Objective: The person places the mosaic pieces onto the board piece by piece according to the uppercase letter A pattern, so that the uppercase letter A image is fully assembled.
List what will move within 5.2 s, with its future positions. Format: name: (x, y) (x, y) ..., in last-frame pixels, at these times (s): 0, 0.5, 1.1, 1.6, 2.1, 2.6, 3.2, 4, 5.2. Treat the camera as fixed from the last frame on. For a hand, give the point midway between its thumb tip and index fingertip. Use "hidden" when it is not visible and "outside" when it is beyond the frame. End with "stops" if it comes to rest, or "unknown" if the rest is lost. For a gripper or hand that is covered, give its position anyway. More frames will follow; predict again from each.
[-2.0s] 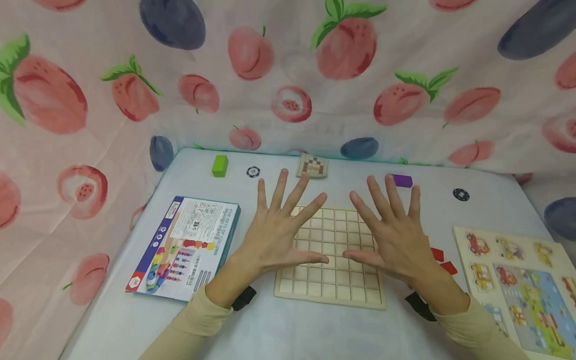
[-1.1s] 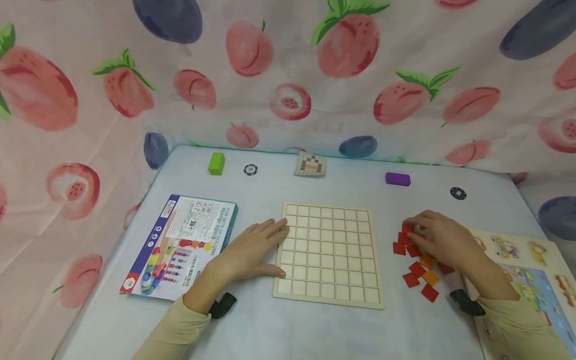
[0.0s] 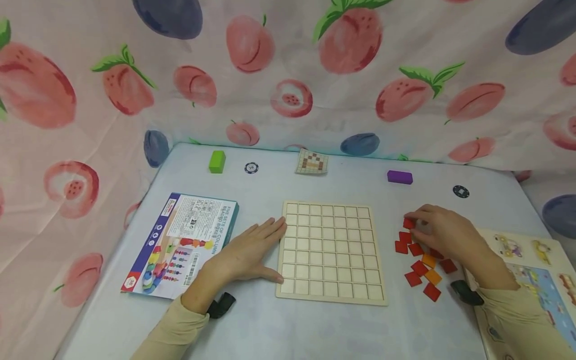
red square mosaic tile: (409, 223) (363, 213) (327, 210) stops
red square mosaic tile: (405, 237) (405, 237) (405, 237) (405, 237) (405, 237) (409, 233) (408, 231) (354, 225) (341, 221)
right hand: (407, 226) (363, 215) (329, 212) (348, 215) (398, 234) (408, 238) (409, 236) (356, 227) (364, 233)

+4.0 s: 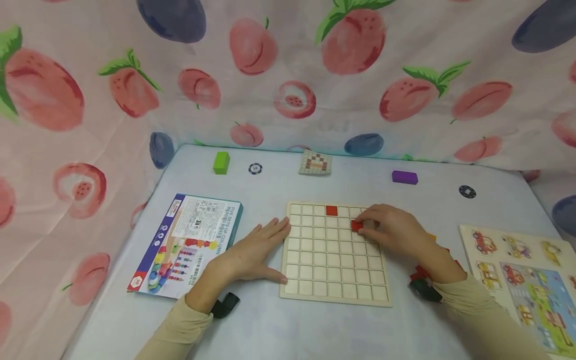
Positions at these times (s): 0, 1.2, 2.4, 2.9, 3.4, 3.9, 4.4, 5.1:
red square mosaic tile: (357, 226) (345, 222) stops
red square mosaic tile: hidden hidden (406, 247) (406, 247) (402, 244) (373, 233) (357, 234) (358, 235)
right hand: (359, 227) (368, 234) (405, 251) (405, 251) (402, 247) (374, 237) (359, 238) (360, 237)

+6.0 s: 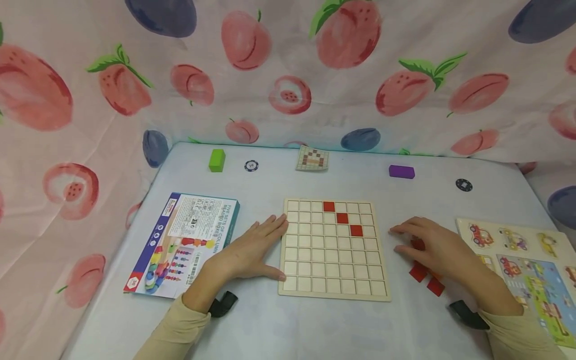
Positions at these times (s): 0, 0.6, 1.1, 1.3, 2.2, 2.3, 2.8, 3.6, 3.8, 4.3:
red square mosaic tile: (418, 243) (419, 243) (419, 243) (419, 243) (375, 242) (370, 242) (358, 242) stops
right hand: (393, 242) (414, 247) (415, 247) (415, 248) (373, 244) (367, 244) (356, 244) (360, 249) (367, 248) (406, 250)

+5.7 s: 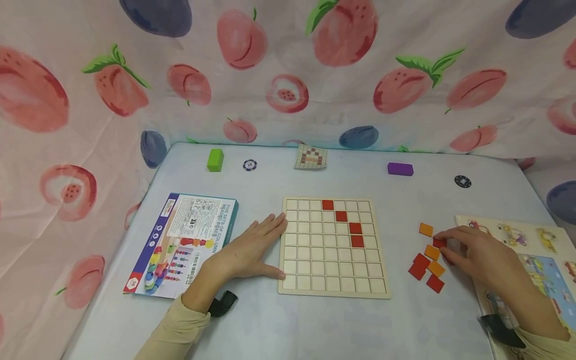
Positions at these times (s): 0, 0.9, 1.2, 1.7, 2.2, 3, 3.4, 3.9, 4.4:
red square mosaic tile: (439, 242) (374, 253) (362, 254) stops
red square mosaic tile: (452, 257) (452, 257) (452, 257) (452, 257) (451, 256) (450, 256) (449, 253) (405, 234) (335, 221)
right hand: (436, 247) (374, 255) (362, 257) (363, 259) (410, 257) (449, 259) (450, 258) (404, 238) (336, 224)

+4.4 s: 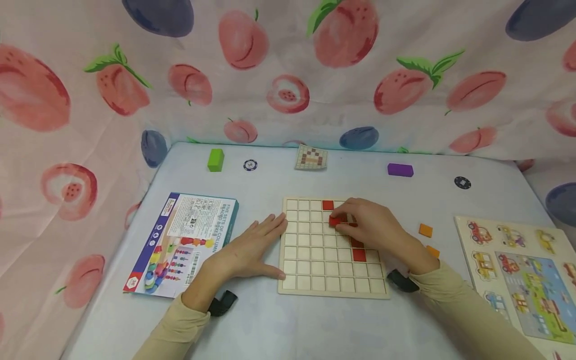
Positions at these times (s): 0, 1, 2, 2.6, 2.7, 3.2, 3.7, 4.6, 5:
red square mosaic tile: (335, 221) (316, 215) stops
red square mosaic tile: hidden hidden (423, 262) (425, 255) (425, 256) (420, 251) (369, 236) (304, 228) (303, 227)
right hand: (336, 225) (351, 226) (412, 265) (421, 259) (421, 260) (416, 255) (367, 238) (304, 233) (306, 229)

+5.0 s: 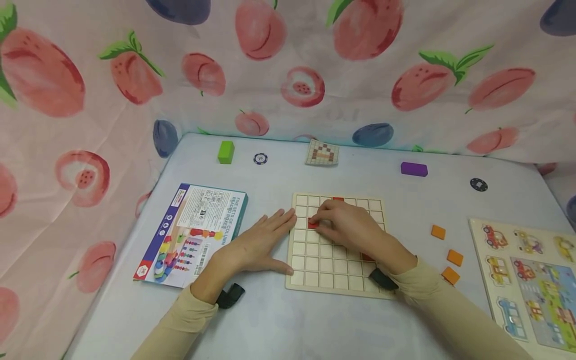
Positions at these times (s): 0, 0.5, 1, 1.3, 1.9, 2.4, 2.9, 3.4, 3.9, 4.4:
red square mosaic tile: (427, 273) (427, 273) (427, 273) (427, 273) (426, 272) (417, 266) (368, 244) (320, 238) (313, 237) (313, 236)
right hand: (315, 226) (325, 228) (373, 243) (412, 261) (425, 278) (415, 270) (367, 248) (323, 242) (316, 240) (326, 242)

